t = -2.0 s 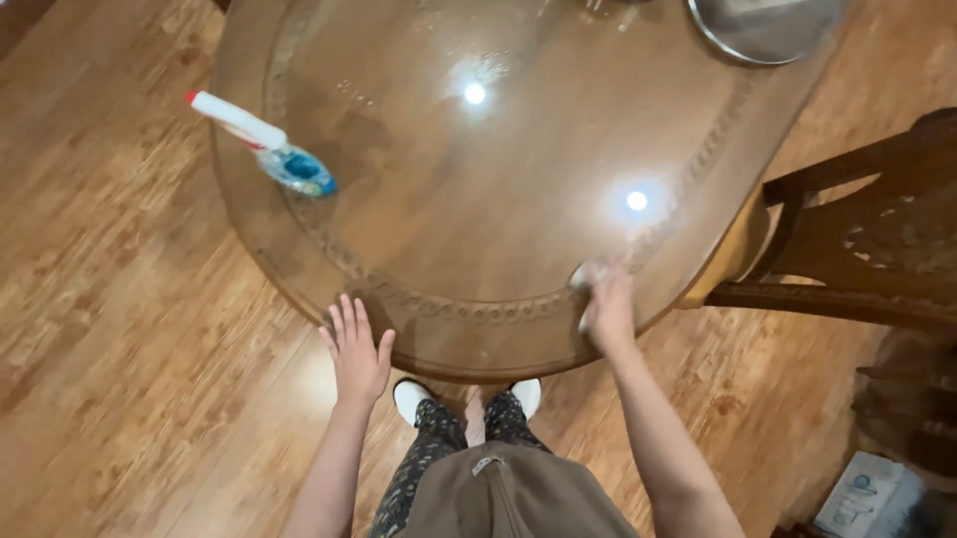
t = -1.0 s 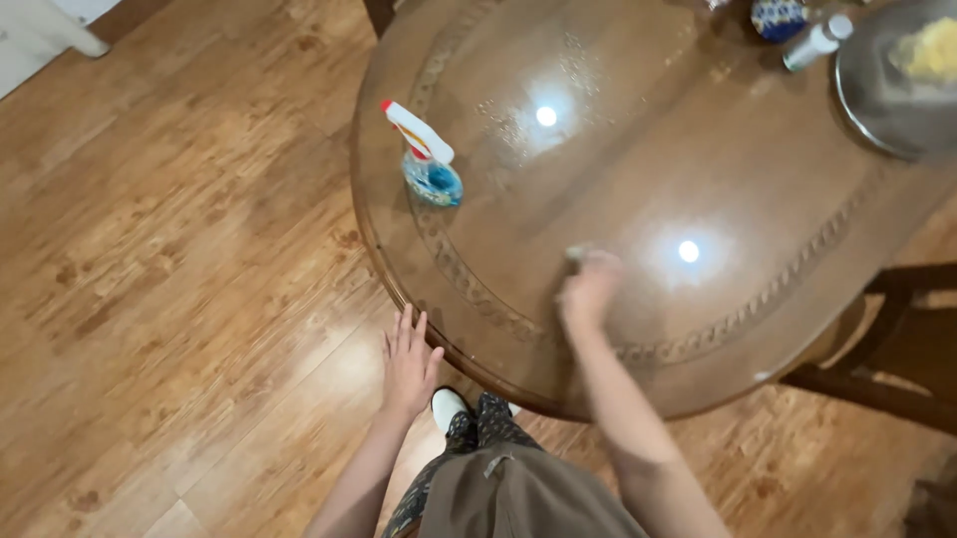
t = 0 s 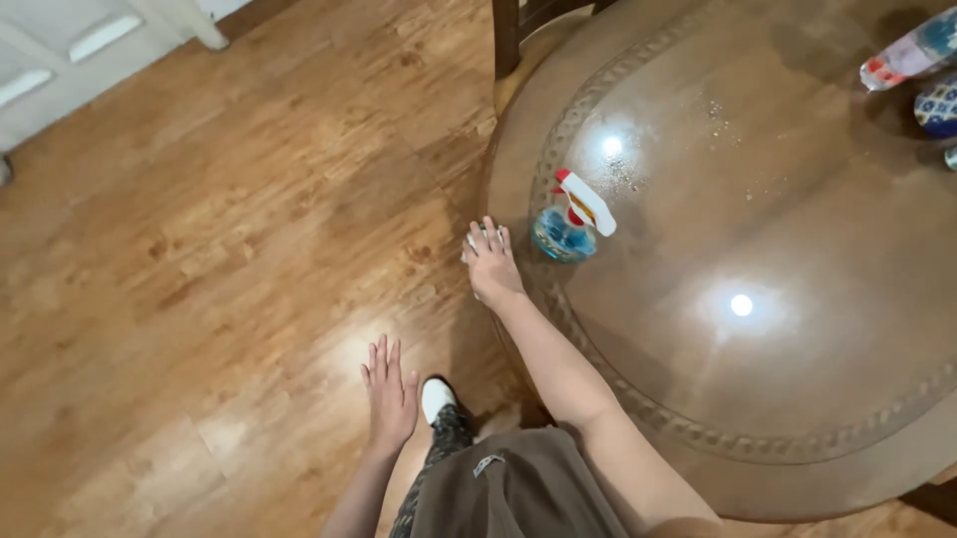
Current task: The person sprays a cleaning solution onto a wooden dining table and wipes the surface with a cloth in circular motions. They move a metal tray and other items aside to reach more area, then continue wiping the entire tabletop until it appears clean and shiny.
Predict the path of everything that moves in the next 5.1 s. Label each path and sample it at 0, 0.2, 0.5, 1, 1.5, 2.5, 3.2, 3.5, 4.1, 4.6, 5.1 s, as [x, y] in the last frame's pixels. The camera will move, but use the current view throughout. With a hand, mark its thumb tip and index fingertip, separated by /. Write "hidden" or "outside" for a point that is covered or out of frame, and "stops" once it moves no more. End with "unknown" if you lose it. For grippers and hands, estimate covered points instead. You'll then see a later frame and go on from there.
crumpled whitish wiping cloth: [481, 244] [476, 258] [551, 397] [453, 291] [647, 453] [724, 429] [649, 404] [766, 437] [914, 393] [802, 426] [704, 353]
left hand: [416, 369]/[396, 339] [389, 356]/[370, 324] [389, 315]/[376, 280] [415, 308]/[409, 272] [520, 339]/[526, 298] [614, 375]/[637, 334] [603, 345]/[618, 303] [624, 355]/[640, 312] [763, 383]/[786, 346] [756, 381]/[776, 343] [639, 379]/[645, 336]
right hand: [474, 276]/[464, 243] [469, 289]/[459, 257] [541, 428]/[515, 393] [435, 314]/[432, 282] [679, 471]/[705, 459] [765, 443]/[804, 452] [702, 426]/[741, 438] [831, 458]/[862, 464] outside [896, 450]/[928, 440] [773, 365]/[759, 360]

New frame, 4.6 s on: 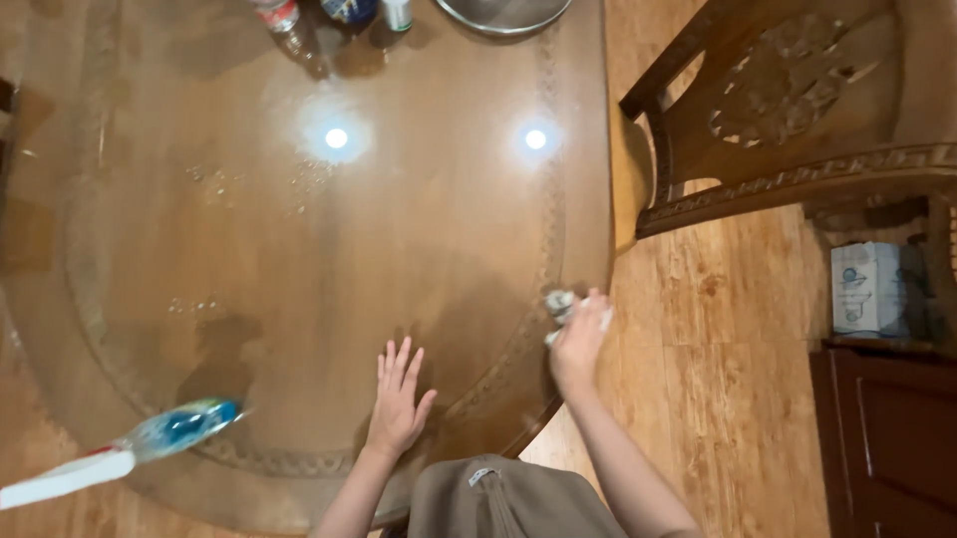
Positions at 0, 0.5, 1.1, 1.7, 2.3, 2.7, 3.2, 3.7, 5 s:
blue cleaner spray bottle with white and red trigger: [157, 436] [157, 436] [157, 436] [182, 438] [343, 387] [432, 344] [345, 191] stops
crumpled whitish wiping cloth: [565, 311] [447, 342] [360, 464] [463, 405] [453, 409] [453, 409] [453, 409] [472, 347] [193, 378]
left hand: [434, 386]/[417, 346] [330, 504]/[305, 463] outside/[147, 537] [191, 471]/[107, 455] [348, 402]/[316, 350] [318, 401]/[312, 365] [233, 455]/[217, 423] [85, 499]/[68, 465] outside
right hand: [573, 320]/[581, 295] [419, 375]/[409, 381] outside/[283, 533] [428, 468]/[412, 440] [393, 433]/[431, 392] [432, 355]/[457, 326] [506, 340]/[550, 320] [402, 376]/[417, 348] [51, 435]/[8, 399]

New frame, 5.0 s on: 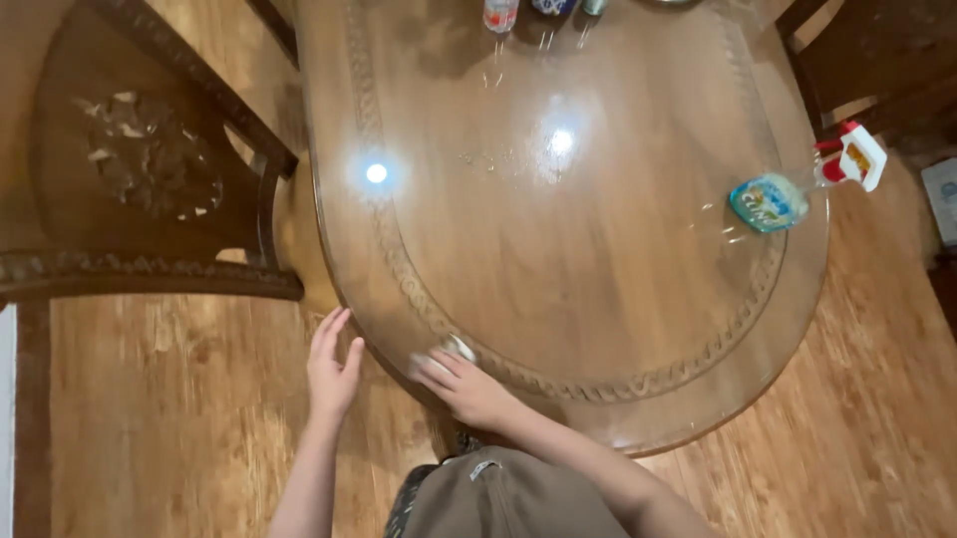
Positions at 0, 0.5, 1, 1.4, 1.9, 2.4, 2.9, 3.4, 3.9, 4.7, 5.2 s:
crumpled whitish wiping cloth: [453, 354] [504, 199] [634, 263] [448, 240] [580, 283] [634, 356] [506, 343] [529, 316] [685, 347] [460, 231] [498, 135]
left hand: [360, 339]/[346, 309] [357, 244]/[346, 218] [380, 182]/[382, 148] [379, 188]/[379, 155] [384, 208]/[380, 173] [394, 216]/[383, 182] [425, 221]/[412, 183] [443, 252]/[439, 211] [418, 235]/[406, 195] [357, 185]/[349, 150] [348, 175]/[339, 142]
right hand: [450, 400]/[416, 373] [490, 194]/[489, 163] [603, 226]/[618, 197] [415, 226]/[413, 188] [562, 241]/[565, 233] [631, 331]/[642, 306] [507, 334]/[503, 303] [524, 319]/[541, 285] [669, 330]/[696, 309] [426, 209]/[412, 175] [448, 78]/[445, 61]

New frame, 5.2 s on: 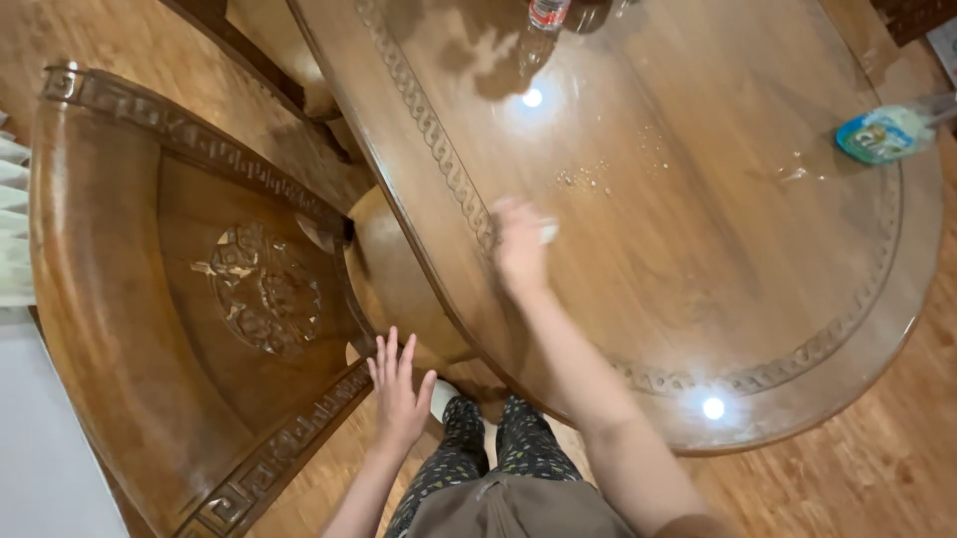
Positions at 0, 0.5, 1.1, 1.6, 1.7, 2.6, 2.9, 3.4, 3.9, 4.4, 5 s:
crumpled whitish wiping cloth: [532, 229] [553, 218] [558, 244] [483, 304] [532, 318] [636, 201] [476, 187] [648, 201] [575, 277] [519, 317] [497, 201]
left hand: [435, 371]/[411, 335] [422, 367]/[392, 334] [417, 361]/[387, 331] [420, 365]/[392, 336] [421, 365]/[392, 336] [426, 356]/[396, 328] [431, 358]/[402, 330] [441, 354]/[413, 324] [457, 346]/[431, 313] [467, 355]/[440, 322] [447, 381]/[417, 350]
right hand: [504, 225]/[496, 208] [543, 233]/[536, 205] [556, 265]/[536, 239] [486, 341]/[455, 319] [546, 340]/[515, 330] [628, 216]/[616, 192] [454, 195]/[439, 184] [639, 219]/[632, 192] [579, 293]/[560, 281] [513, 354]/[492, 325] [477, 209]/[465, 188]

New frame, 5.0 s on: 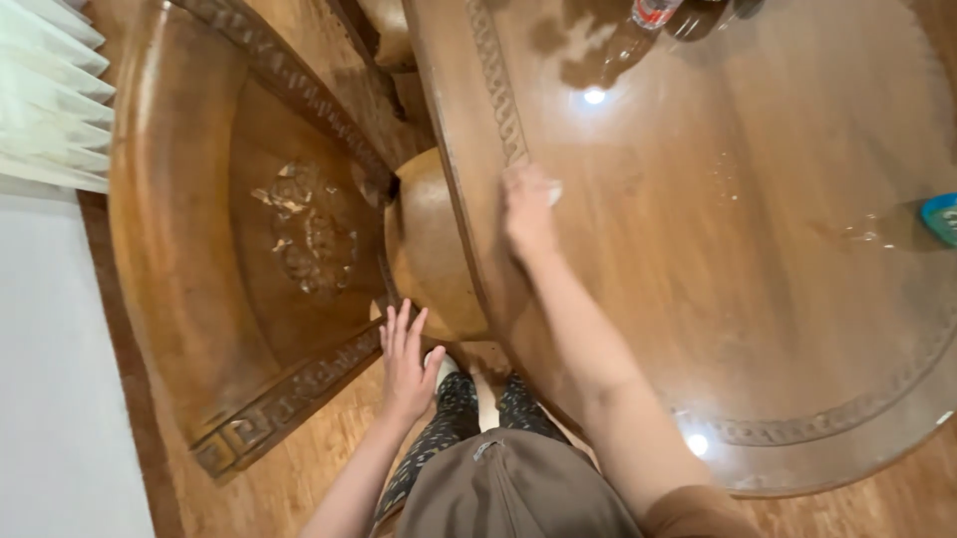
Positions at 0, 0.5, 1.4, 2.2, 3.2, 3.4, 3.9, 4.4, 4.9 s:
crumpled whitish wiping cloth: [538, 190] [493, 342] [643, 351] [721, 246] [755, 155] [633, 107] [748, 173] [500, 258] [506, 189]
left hand: [443, 346]/[423, 309] [416, 347]/[407, 306] [511, 273]/[498, 233] [521, 268]/[498, 222] [461, 143]/[434, 103] [467, 142]/[445, 104] [478, 138]/[459, 98] [416, 176]/[398, 150] [386, 248]/[396, 238]
right hand: [517, 193]/[511, 169] [491, 379]/[463, 352] [661, 376]/[655, 343] [731, 250]/[704, 253] [743, 146]/[764, 132] [613, 99]/[611, 93] [731, 183]/[753, 155] [490, 281]/[480, 270] [496, 192]/[491, 181]

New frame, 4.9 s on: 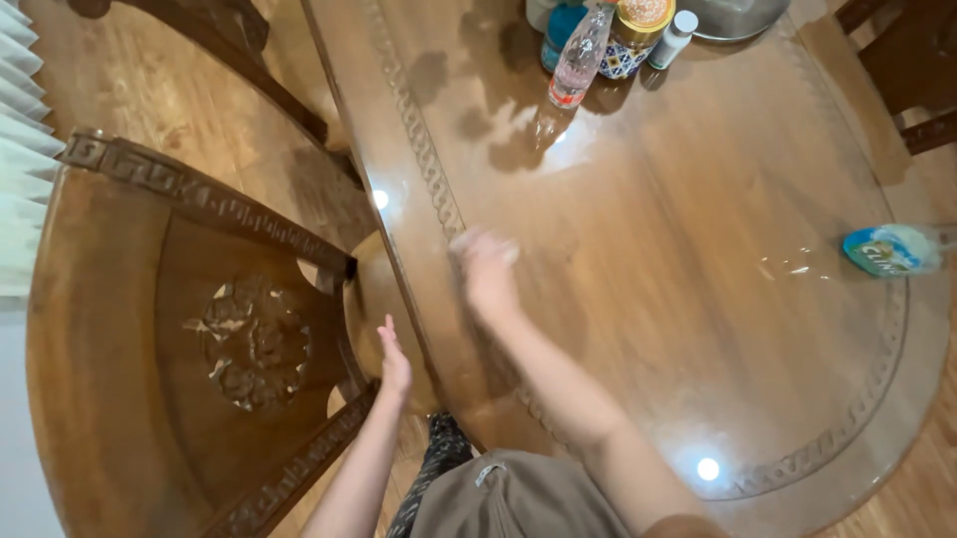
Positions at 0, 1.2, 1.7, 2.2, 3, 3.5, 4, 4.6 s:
crumpled whitish wiping cloth: [484, 248] [629, 310] [463, 343] [448, 343] [494, 440] [467, 254] [450, 374] [433, 349]
left hand: [380, 329]/[386, 312] [404, 368]/[414, 346] [387, 422]/[400, 394] [374, 436]/[385, 406] [378, 424]/[392, 392] [379, 429]/[393, 396] [370, 427]/[383, 392] [373, 429]/[384, 398]
right hand: [475, 253]/[468, 243] [635, 318]/[622, 322] [466, 377]/[441, 348] [456, 370]/[427, 349] [502, 478]/[472, 458] [455, 248]/[449, 244] [459, 406]/[429, 386] [436, 373]/[409, 355]

